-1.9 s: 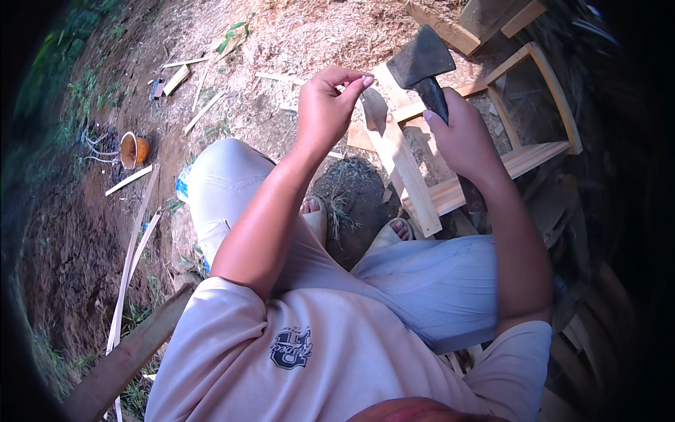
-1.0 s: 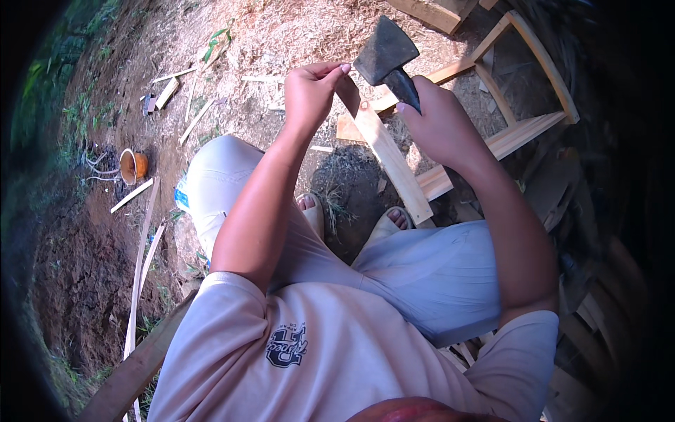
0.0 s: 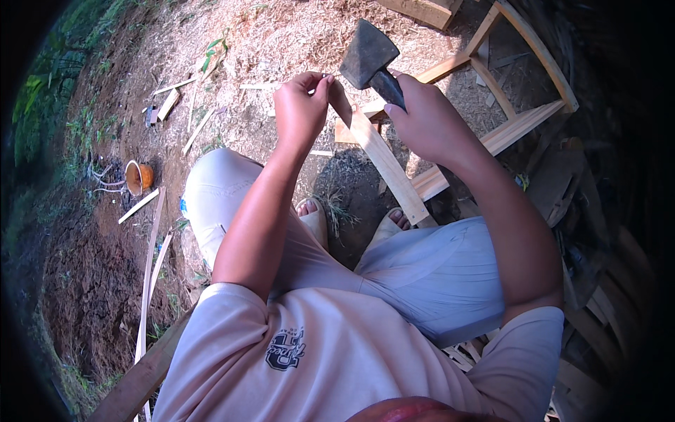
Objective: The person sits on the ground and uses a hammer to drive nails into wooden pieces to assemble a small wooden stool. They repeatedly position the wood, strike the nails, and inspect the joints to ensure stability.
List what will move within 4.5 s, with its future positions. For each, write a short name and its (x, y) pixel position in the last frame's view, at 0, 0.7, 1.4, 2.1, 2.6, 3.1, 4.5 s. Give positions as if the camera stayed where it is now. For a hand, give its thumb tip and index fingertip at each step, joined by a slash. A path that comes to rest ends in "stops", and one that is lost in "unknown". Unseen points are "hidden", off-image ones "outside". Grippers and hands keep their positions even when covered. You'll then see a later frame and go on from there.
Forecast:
hatchet with dark handle: (381, 78) (368, 72) (365, 65) (363, 69) (362, 71) (360, 84) (366, 88)
small metal nail: (330, 78) (341, 82) (345, 81) (347, 80) (346, 80) (344, 89) (346, 87)
left hand: (329, 78)/(324, 80) (339, 84)/(337, 83) (341, 82)/(340, 86) (342, 84)/(338, 87) (343, 82)/(341, 86) (345, 87)/(344, 91) (347, 86)/(347, 89)
right hand: (389, 107)/(401, 103) (378, 95)/(395, 93) (372, 92)/(388, 85) (371, 97)/(387, 87) (370, 100)/(387, 91) (370, 114)/(384, 99) (370, 116)/(383, 97)

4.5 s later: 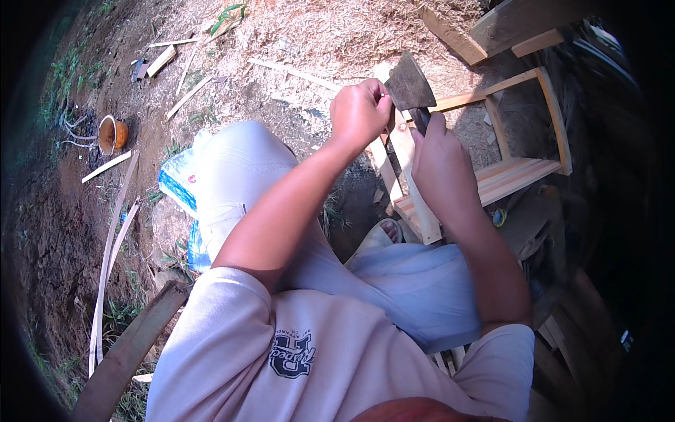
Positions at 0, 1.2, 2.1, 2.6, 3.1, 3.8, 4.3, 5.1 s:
hatchet with dark handle: (419, 110) (430, 113) (444, 104) (416, 113) (437, 100) (477, 98) (418, 100) (422, 107)
small metal nail: (388, 97) (396, 93) (400, 90) (386, 95) (402, 89) (387, 94) stops
left hand: (390, 97)/(387, 99) (395, 94)/(392, 94) (396, 91)/(394, 93) (386, 92)/(385, 98) (395, 94)/(391, 97) (360, 115)/(377, 71) (363, 112)/(369, 87) (364, 108)/(367, 89)
right hand: (417, 137)/(430, 123) (431, 153)/(436, 155) (434, 148)/(442, 143) (419, 153)/(429, 147) (432, 145)/(443, 147) (460, 132)/(461, 149) (391, 146)/(415, 149) (404, 147)/(414, 142)

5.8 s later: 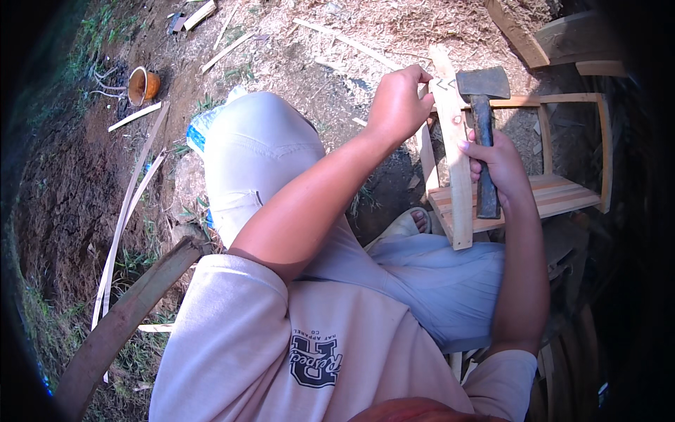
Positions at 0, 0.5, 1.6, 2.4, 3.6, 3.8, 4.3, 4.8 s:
hatchet with dark handle: (482, 108) (482, 107) (481, 112) (498, 90) (487, 108) (496, 111) (476, 116) (515, 113)
wooden stool frame: (513, 153) (515, 152) (515, 167) (511, 164) (512, 154) stops
left hand: (433, 96)/(426, 83) (438, 96)/(424, 84) (468, 164)/(467, 132) (454, 155)/(463, 146) (477, 172)/(461, 167) (476, 172)/(460, 166) (478, 170)/(462, 166) (472, 171)/(456, 166)
right hand: (460, 143)/(472, 141) (459, 142)/(471, 141) (452, 148)/(456, 155) (494, 126)/(493, 138) (476, 155)/(494, 152) (478, 150)/(497, 145) (474, 156)/(492, 148) (495, 151)/(511, 143)

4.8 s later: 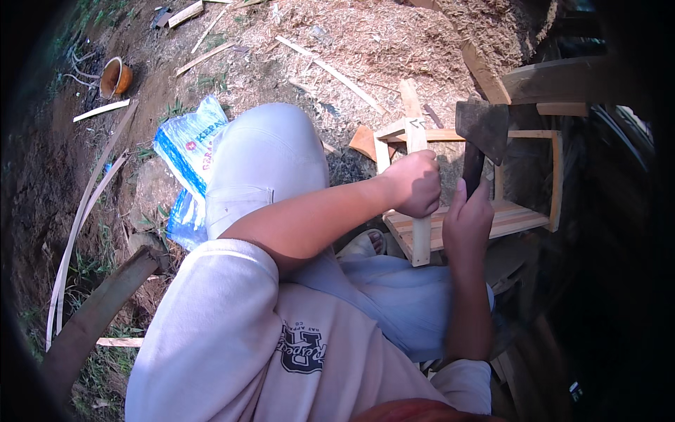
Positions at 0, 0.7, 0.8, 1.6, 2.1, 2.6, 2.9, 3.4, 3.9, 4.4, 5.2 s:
hatchet with dark handle: (476, 150) (443, 146) (462, 146) (462, 140) (495, 139) (482, 141) (451, 117) (432, 111) (431, 110) (431, 113) (428, 116)
small metal nail: (417, 123) (417, 123) (417, 123) (417, 123) (417, 123) (417, 123) (417, 123) (411, 119) (405, 115) (402, 109) (413, 111)
left hand: (432, 197)/(417, 193) (432, 197)/(417, 190) (431, 198)/(417, 191) (431, 198)/(417, 189) (429, 198)/(417, 189) (430, 198)/(417, 190) (430, 198)/(418, 190) (431, 200)/(424, 194) (407, 115)/(402, 109) (403, 111)/(395, 110) (411, 111)/(409, 110)
right hand: (455, 182)/(469, 175) (452, 179)/(463, 168) (459, 178)/(469, 167) (461, 172)/(469, 162) (470, 172)/(481, 154) (472, 170)/(477, 155) (436, 150)/(445, 148) (404, 143)/(425, 142) (406, 142)/(425, 142) (405, 143)/(423, 146) (406, 142)/(421, 150)

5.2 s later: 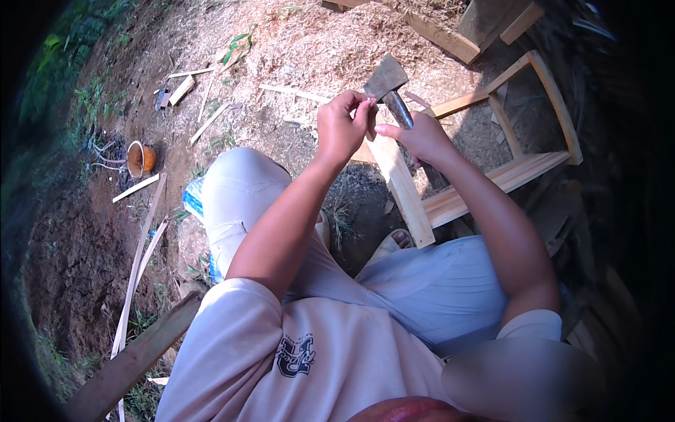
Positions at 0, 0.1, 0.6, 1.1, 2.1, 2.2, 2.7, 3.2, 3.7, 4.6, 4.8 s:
hatchet with dark handle: (392, 99) (397, 98) (419, 111) (397, 112) (415, 104) (399, 113) (404, 104) (414, 103) (399, 113) (419, 101) (400, 117)
small metal nail: (372, 101) (376, 101) (382, 104) (382, 106) (389, 107) (385, 106) (388, 105) (389, 107) stops
left hand: (369, 102)/(368, 102) (369, 102)/(369, 102) (379, 104)/(376, 103) (380, 106)/(376, 106) (387, 108)/(379, 109) stops
right hand: (377, 132)/(405, 134) (380, 132)/(408, 134) (414, 162)/(423, 159) (402, 155)/(415, 140) (408, 151)/(423, 133) (407, 156)/(422, 138) (401, 152)/(418, 130) (406, 151)/(422, 130) (404, 158)/(419, 138) (407, 151)/(422, 134) (404, 161)/(416, 147)

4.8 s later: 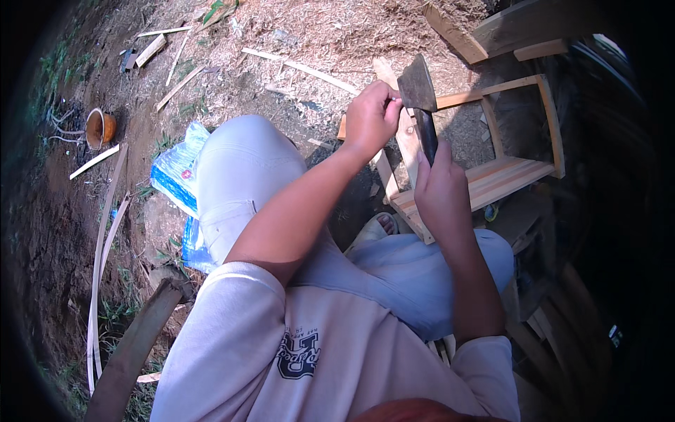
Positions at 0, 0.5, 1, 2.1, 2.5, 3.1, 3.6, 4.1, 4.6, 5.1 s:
hatchet with dark handle: (423, 114) (444, 112) (439, 118) (444, 115) (432, 123) (472, 106) (442, 120) (438, 109) (460, 108) (440, 94)
left hand: (400, 102)/(395, 101) (403, 99)/(396, 99) (412, 112)/(403, 97) (416, 119)/(396, 99) (415, 116)/(392, 98) (416, 115)/(393, 101) (416, 114)/(394, 101) (415, 118)/(394, 105) (416, 116)/(393, 103) (405, 110)/(371, 100)
right hand: (422, 158)/(432, 146) (434, 159)/(445, 144) (431, 163)/(440, 147) (432, 161)/(446, 141) (430, 165)/(446, 148) (442, 153)/(457, 137) (428, 160)/(445, 145) (429, 149)/(443, 140) (439, 156)/(453, 140) (437, 149)/(450, 134)

